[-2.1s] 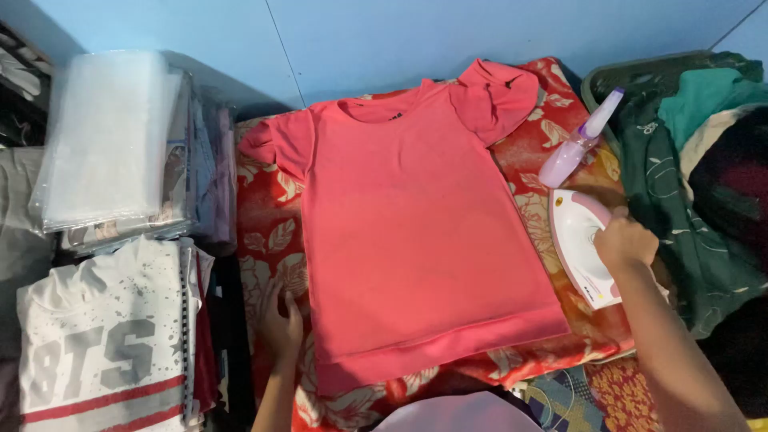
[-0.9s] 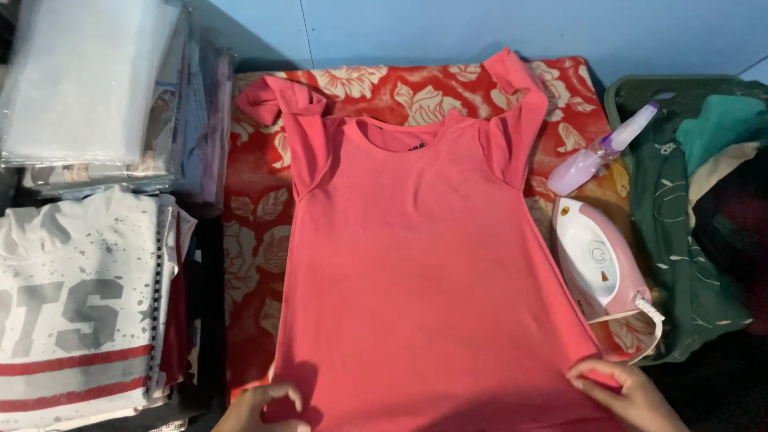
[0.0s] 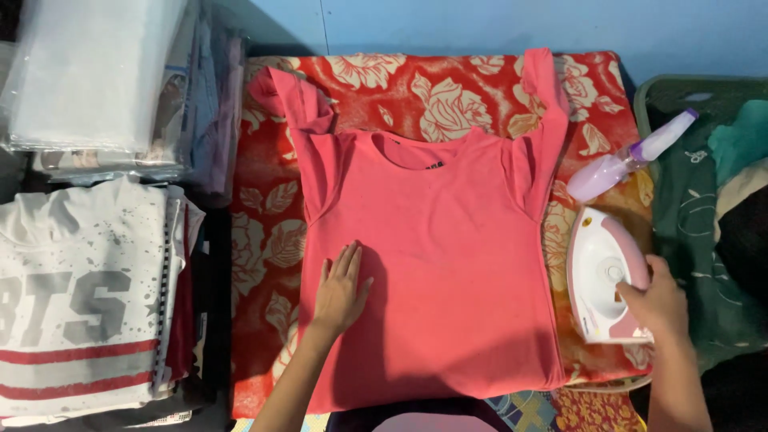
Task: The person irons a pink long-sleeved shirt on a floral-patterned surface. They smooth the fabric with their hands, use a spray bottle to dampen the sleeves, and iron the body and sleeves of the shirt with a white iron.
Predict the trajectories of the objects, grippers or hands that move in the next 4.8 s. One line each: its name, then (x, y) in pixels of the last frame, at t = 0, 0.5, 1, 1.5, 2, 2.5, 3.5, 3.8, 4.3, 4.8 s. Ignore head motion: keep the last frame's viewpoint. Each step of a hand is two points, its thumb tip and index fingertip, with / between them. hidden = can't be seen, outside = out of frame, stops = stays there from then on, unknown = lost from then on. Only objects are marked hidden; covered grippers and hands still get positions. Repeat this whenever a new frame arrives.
white and pink iron: (610, 278) (425, 285) (395, 262) (368, 191) (381, 231) (369, 257) (520, 278) (502, 242) (483, 198) (484, 215)
left hand: (367, 281)/(357, 249) (341, 201)/(335, 179) (348, 160)/(352, 134) (304, 203)/(315, 179) (285, 213)/(303, 182) (291, 215)/(302, 182) (385, 250)/(365, 215) stops
right hand: (621, 288)/(644, 264) (429, 292)/(417, 258) (392, 257)/(394, 239) (358, 173)/(361, 150) (373, 227)/(362, 192) (364, 261)/(352, 239) (524, 262)/(533, 232) (507, 227)/(513, 196) (485, 178)/(493, 146) (487, 195)/(489, 161)

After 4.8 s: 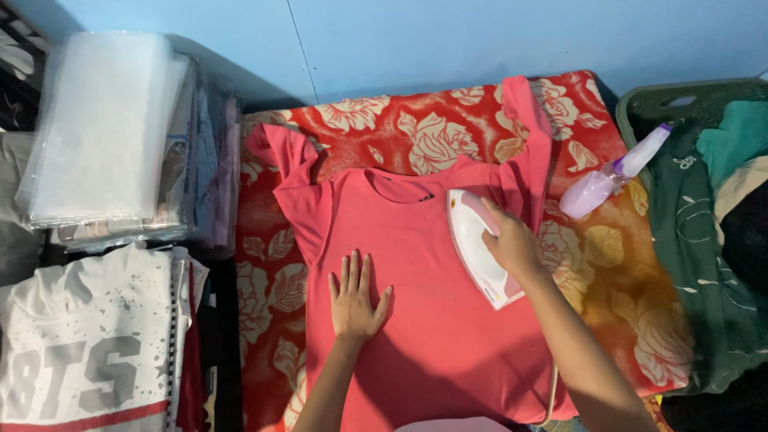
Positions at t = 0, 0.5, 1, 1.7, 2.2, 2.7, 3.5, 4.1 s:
white and pink iron: (485, 247) (475, 310) (442, 237) (411, 236) (394, 237) (388, 242) (427, 252) (453, 254)
left hand: (391, 289)/(367, 256) (376, 302)/(350, 270) (375, 305)/(342, 277) (374, 303)/(342, 276) (375, 304)/(343, 277) (355, 300)/(317, 281) (364, 299)/(339, 274) (363, 298)/(339, 273)
right hand: (485, 227)/(483, 195) (492, 302)/(463, 274) (438, 231)/(452, 217) (417, 227)/(422, 214) (399, 221)/(401, 216) (389, 233)/(393, 224) (433, 240)/(437, 227) (459, 248)/(468, 236)

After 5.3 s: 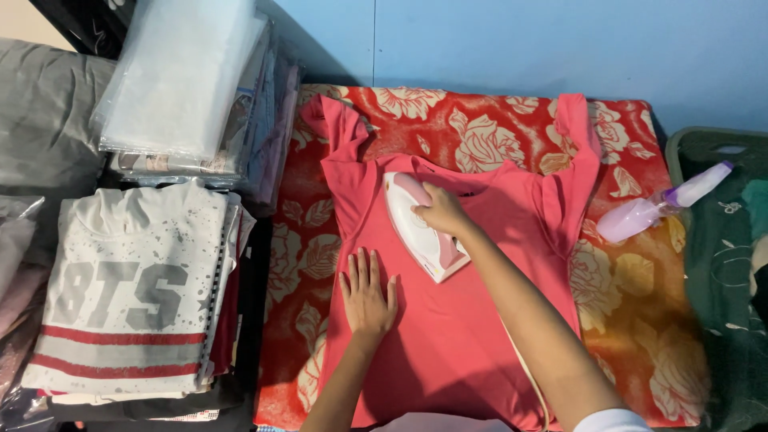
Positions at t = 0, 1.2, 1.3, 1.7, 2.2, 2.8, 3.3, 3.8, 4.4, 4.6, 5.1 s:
white and pink iron: (422, 228) (423, 287) (419, 273) (437, 264) (470, 342) (531, 253) (524, 249) (525, 235) (522, 320) (560, 319) (527, 333)
left hand: (394, 278)/(374, 252) (381, 284)/(348, 259) (382, 284)/(349, 259) (384, 285)/(358, 257) (395, 284)/(371, 255) (432, 277)/(399, 247) (433, 275)/(399, 246) (433, 276)/(400, 247) (412, 271)/(390, 246) (402, 273)/(379, 248) (382, 267)/(353, 248)
right hand: (414, 207)/(418, 185) (412, 282)/(401, 254) (410, 265)/(402, 238) (428, 249)/(426, 225) (472, 342)/(468, 308) (535, 227)/(550, 224) (527, 224)/(543, 222) (529, 210)/(542, 208) (521, 306)/(538, 286) (561, 296)/(578, 287) (538, 326)/(545, 312)

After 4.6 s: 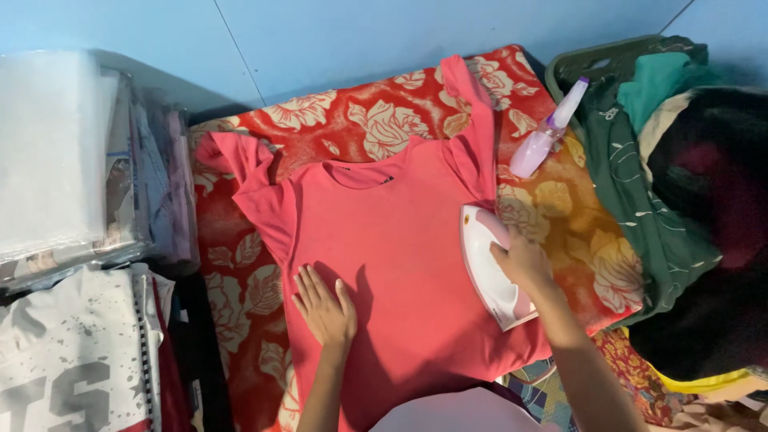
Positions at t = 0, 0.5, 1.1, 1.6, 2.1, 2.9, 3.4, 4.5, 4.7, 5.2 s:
pink long-sleeved shirt: (402, 286) (402, 286) (407, 283) (386, 314) (322, 198) (351, 283) (347, 262) (293, 247) (297, 249) (302, 241)
white and pink iron: (497, 266) (472, 291) (591, 237) stops
left hand: (339, 283)/(309, 268) (319, 284)/(284, 278) (312, 278)/(303, 282) (232, 292)/(256, 291) (95, 301)/(106, 296) (340, 216)/(330, 188) (278, 194)/(276, 197) (310, 347)/(291, 314) (329, 337)/(304, 319) (350, 243)/(328, 224)
right hand: (490, 245)/(504, 230) (478, 281)/(482, 265) (498, 277)/(518, 268) (504, 264)/(508, 259) (496, 218)/(507, 221) (469, 172)/(482, 155) (464, 124)/(471, 125) (488, 177)/(489, 162) (488, 172)/(496, 167) (491, 174)/(498, 172)

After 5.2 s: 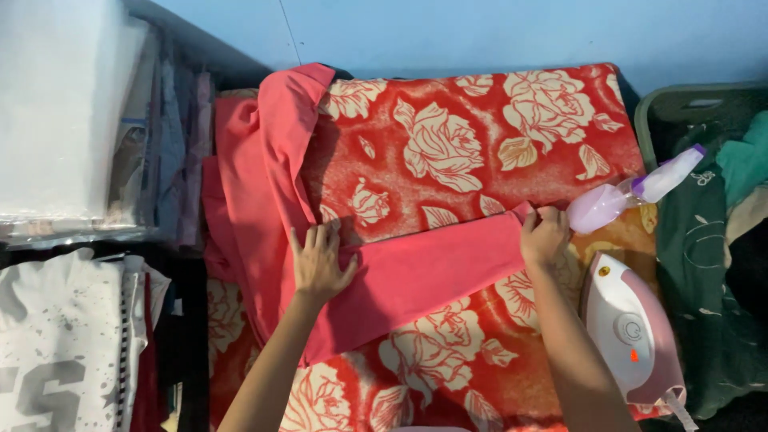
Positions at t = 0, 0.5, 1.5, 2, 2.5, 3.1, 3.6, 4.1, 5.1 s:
purple spray bottle: (626, 196) (626, 196) (626, 196) (626, 196) (626, 196) (626, 196) (626, 196) (626, 196) (551, 360)
left hand: (357, 260)/(338, 233) (413, 324)/(409, 316) (376, 279)/(356, 248) (377, 269)/(339, 225) (388, 333)/(391, 296) (353, 330)/(357, 312) (392, 311)/(359, 263) (383, 323)/(360, 275) (348, 337)/(318, 305)
right hand: (533, 213)/(541, 213) (545, 231)/(546, 234) (535, 217)/(539, 221) (548, 199)/(549, 191) (530, 208)/(544, 195) (518, 200)/(533, 189) (440, 258)/(452, 223) (458, 237)/(476, 204) (555, 303)/(548, 294)

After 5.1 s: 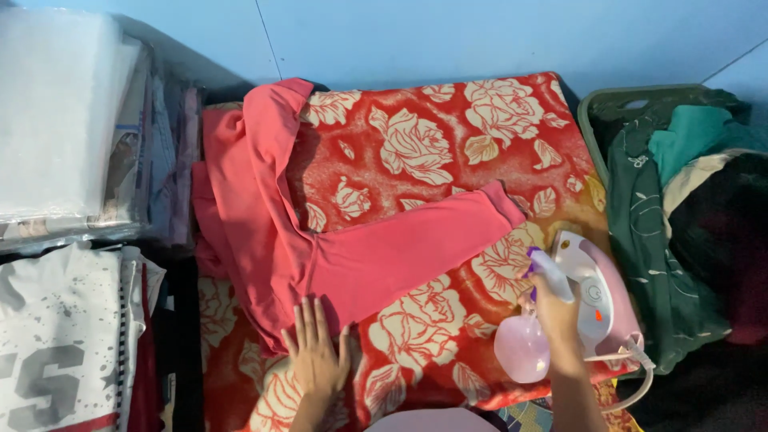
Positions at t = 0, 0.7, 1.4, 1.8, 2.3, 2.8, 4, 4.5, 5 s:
white and pink iron: (595, 294) (595, 294) (595, 294) (584, 281) (487, 251) (451, 233) (383, 251) (371, 262) (369, 259)
purple spray bottle: (534, 322) (477, 372) (602, 196) (588, 185) stops
left hand: (345, 329)/(314, 300) (281, 340)/(257, 318) (372, 306)/(345, 278) (374, 304)/(355, 273) (373, 304)/(353, 274) (372, 305)/(354, 277) (343, 315)/(306, 285) (342, 315)/(303, 285) (327, 307)/(304, 292)
right hand: (532, 274)/(525, 268) (452, 334)/(446, 331) (619, 172)/(637, 170) (580, 237)/(612, 247) (478, 227)/(488, 216) (433, 215)/(446, 211) (362, 225)/(386, 233) (351, 241)/(372, 242) (349, 231)/(366, 231)

